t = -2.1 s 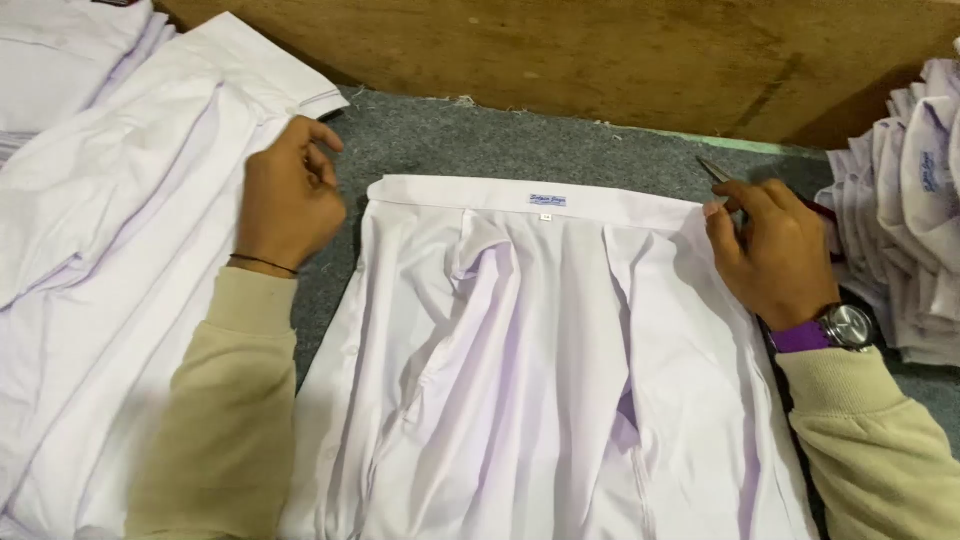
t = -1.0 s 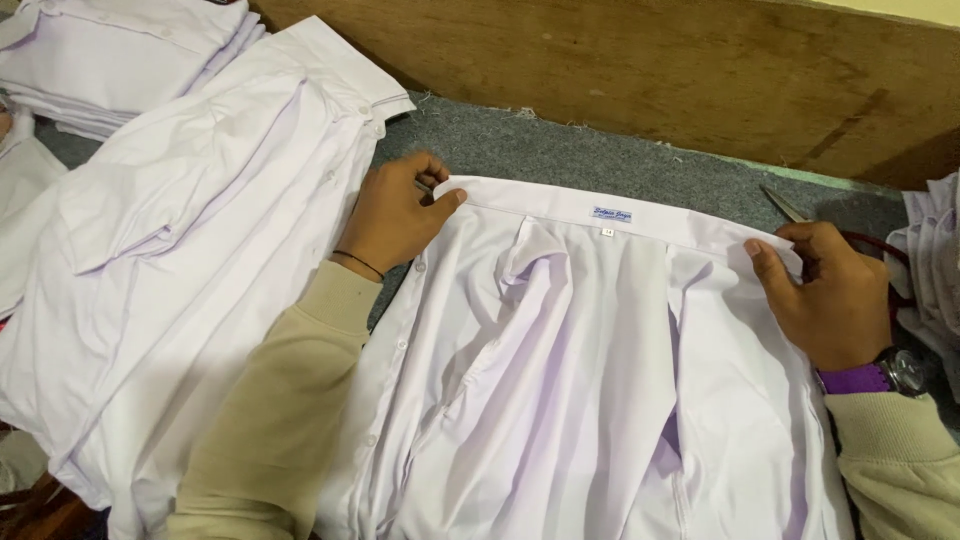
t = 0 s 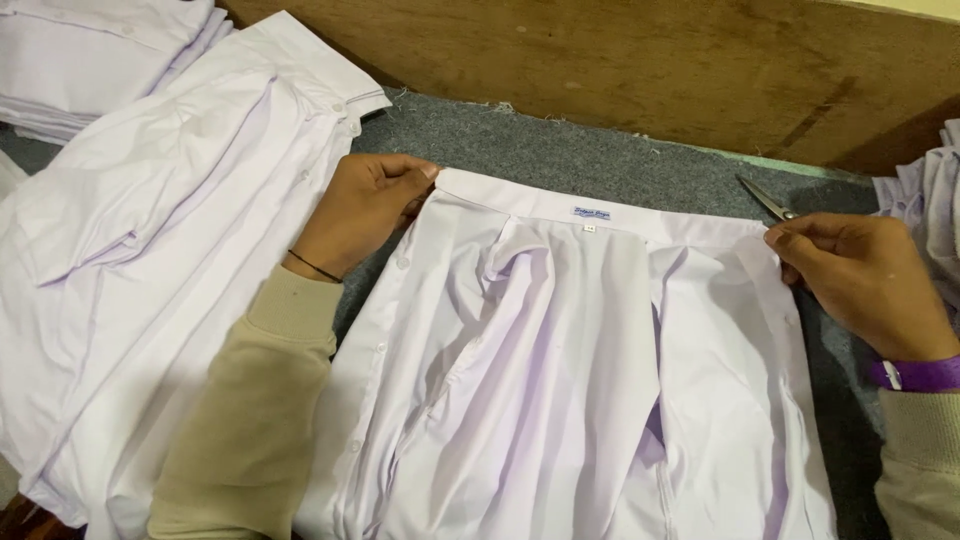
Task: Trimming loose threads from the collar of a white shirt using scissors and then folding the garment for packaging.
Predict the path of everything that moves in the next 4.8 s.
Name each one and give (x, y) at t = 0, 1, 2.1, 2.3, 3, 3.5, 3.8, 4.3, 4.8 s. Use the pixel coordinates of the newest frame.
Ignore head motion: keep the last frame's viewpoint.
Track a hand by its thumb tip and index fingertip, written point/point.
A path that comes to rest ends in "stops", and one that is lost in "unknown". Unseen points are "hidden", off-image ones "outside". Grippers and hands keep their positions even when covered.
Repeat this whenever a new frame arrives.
white collared shirt with blue label: (578, 375) (626, 388) (590, 418) (588, 417) (584, 414) (574, 418) (572, 408) stops
left hand: (435, 171)/(447, 176) (602, 79)/(609, 47) (610, 270)/(607, 252) (613, 284)/(608, 265) (604, 293)/(598, 273) (602, 298)/(594, 269) (594, 282)/(594, 268) (592, 281)/(595, 281) (579, 276)/(586, 286)
right hand: (773, 233)/(767, 257) (797, 87)/(797, 104) (650, 280)/(656, 269) (624, 284)/(632, 273) (613, 292)/(624, 285) (617, 304)/(610, 274) (623, 304)/(615, 267) (596, 309)/(608, 275) (595, 308)/(608, 275)

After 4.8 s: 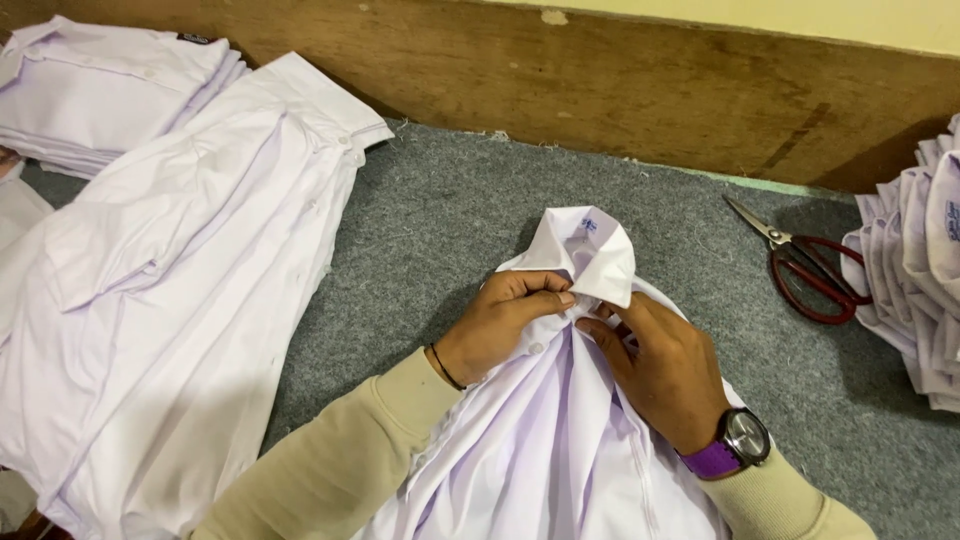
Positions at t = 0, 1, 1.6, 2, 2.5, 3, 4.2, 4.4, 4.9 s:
white collared shirt with blue label: (562, 424) (589, 418) (597, 416) (572, 400) (577, 377) (582, 387) stops
scissors with dark red handles: (792, 251) (782, 242) (788, 265) (667, 420) (665, 407) stops
left hand: (571, 298)/(578, 307) (577, 301)/(579, 309) (573, 288)/(573, 292) (571, 292)/(567, 312) (573, 296)/(575, 313) (576, 307)/(580, 309) (582, 315)/(578, 329) (580, 313)/(574, 332) (580, 315)/(581, 323)
right hand: (588, 328)/(599, 296) (791, 256)/(802, 240) (782, 290)/(813, 251) (697, 460)/(649, 393) (686, 437)/(638, 418) (689, 428)/(648, 430) (689, 425)/(642, 434) stops

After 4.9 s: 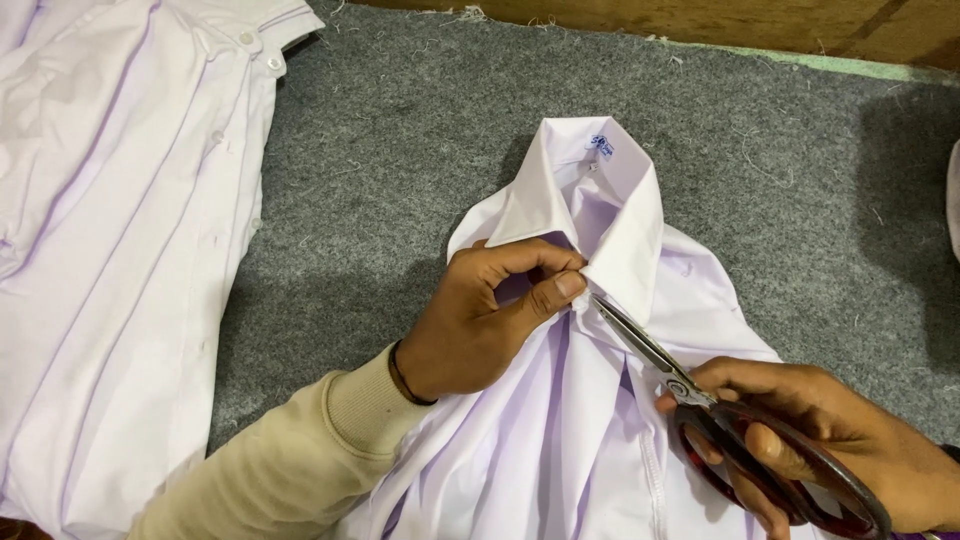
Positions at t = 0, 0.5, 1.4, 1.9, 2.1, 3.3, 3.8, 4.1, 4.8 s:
scissors with dark red handles: (696, 403) (699, 401) (683, 404) (688, 406) (691, 404) (693, 363) stops
left hand: (581, 282)/(583, 291) (584, 288)/(589, 284) (577, 284)/(577, 303) (580, 291)/(570, 313) (581, 292)/(582, 304) (581, 306)/(584, 302) (581, 309)/(584, 306) (583, 306)/(586, 298) (587, 306)/(584, 291)
right hand: (736, 427)/(663, 425) (733, 420)/(662, 419) (715, 438)/(646, 406) (713, 447)/(643, 397) (710, 445)/(672, 383) (683, 398)/(699, 329) (697, 401)/(702, 330) stops

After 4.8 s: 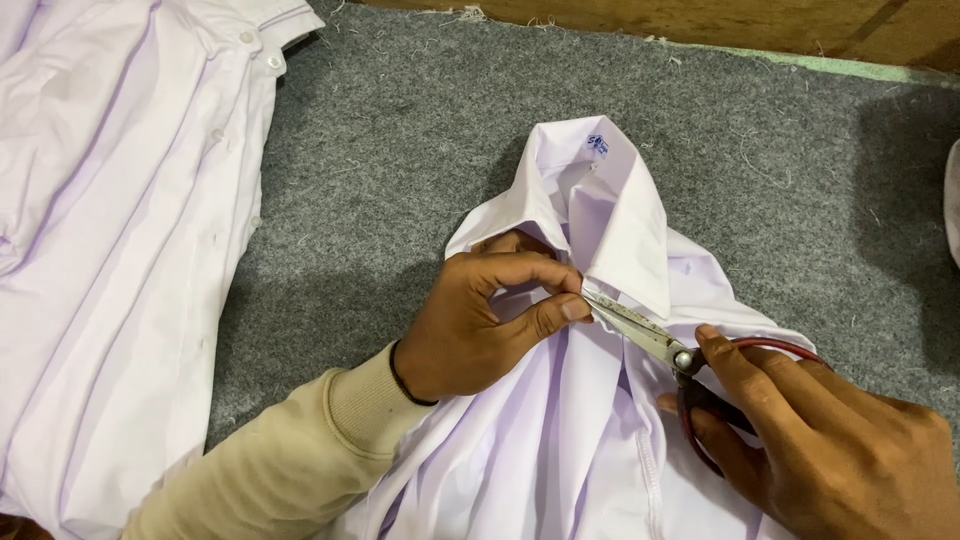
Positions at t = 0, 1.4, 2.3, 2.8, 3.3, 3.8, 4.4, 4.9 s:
scissors with dark red handles: (691, 364) (685, 374) (684, 374) (721, 360) (701, 366) (698, 364) (698, 365) (717, 355)
left hand: (585, 307)/(583, 293) (588, 312)/(595, 314) (586, 328)/(587, 309) (564, 310)/(565, 301) (561, 304)/(569, 298) (562, 308)/(573, 303) (564, 305)/(572, 299) (564, 301)/(545, 271)
right hand: (690, 403)/(703, 329) (679, 417)/(697, 348) (677, 418)/(696, 346) (701, 399)/(730, 323) (698, 400)/(712, 323) (697, 408)/(703, 330) (704, 407)/(700, 329) (706, 395)/(720, 323)

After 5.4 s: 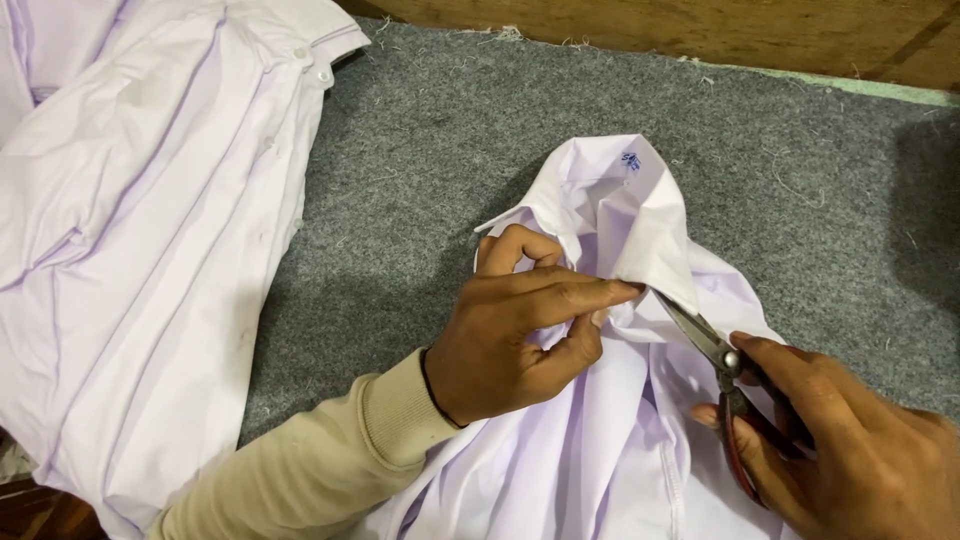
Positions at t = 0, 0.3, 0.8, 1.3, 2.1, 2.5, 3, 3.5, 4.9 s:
scissors with dark red handles: (734, 369) (727, 368) (700, 378) (705, 364) (708, 364) (711, 364) (707, 368) (709, 367) (724, 360)
left hand: (590, 304)/(626, 293) (619, 304)/(615, 283) (595, 292)/(597, 289) (598, 289)/(607, 283) (595, 314)/(586, 274) (595, 313)/(580, 272) (596, 315)/(580, 266) (600, 320)/(594, 273) (608, 301)/(594, 242)
right hand: (732, 406)/(745, 336) (726, 416)/(738, 338) (696, 420)/(717, 349) (706, 387)/(724, 330) (715, 401)/(726, 336) (720, 396)/(726, 336) (709, 402)/(724, 337) (721, 408)/(727, 342) (719, 381)/(752, 326)

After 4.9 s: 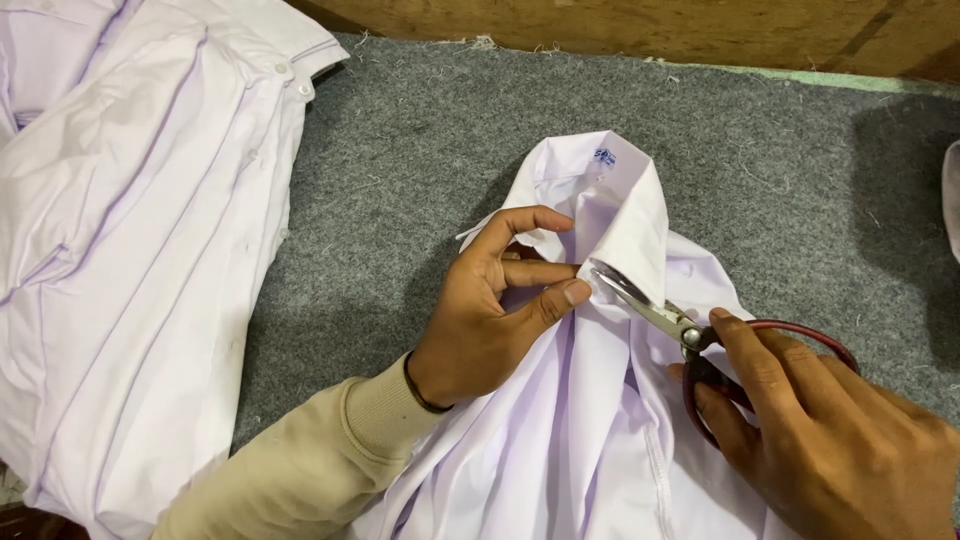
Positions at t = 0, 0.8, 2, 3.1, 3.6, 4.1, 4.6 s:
left hand: (584, 288)/(569, 233) (589, 293)/(572, 236) (587, 289)/(575, 235) (585, 289)/(570, 234) (588, 293)/(569, 239) (583, 290)/(567, 283) (592, 296)/(592, 272)
right hand: (697, 363)/(725, 307) (702, 372)/(708, 315) (696, 362)/(718, 304) (698, 370)/(715, 314) (701, 367)/(714, 309) (687, 367)/(709, 310) (683, 368)/(704, 310)

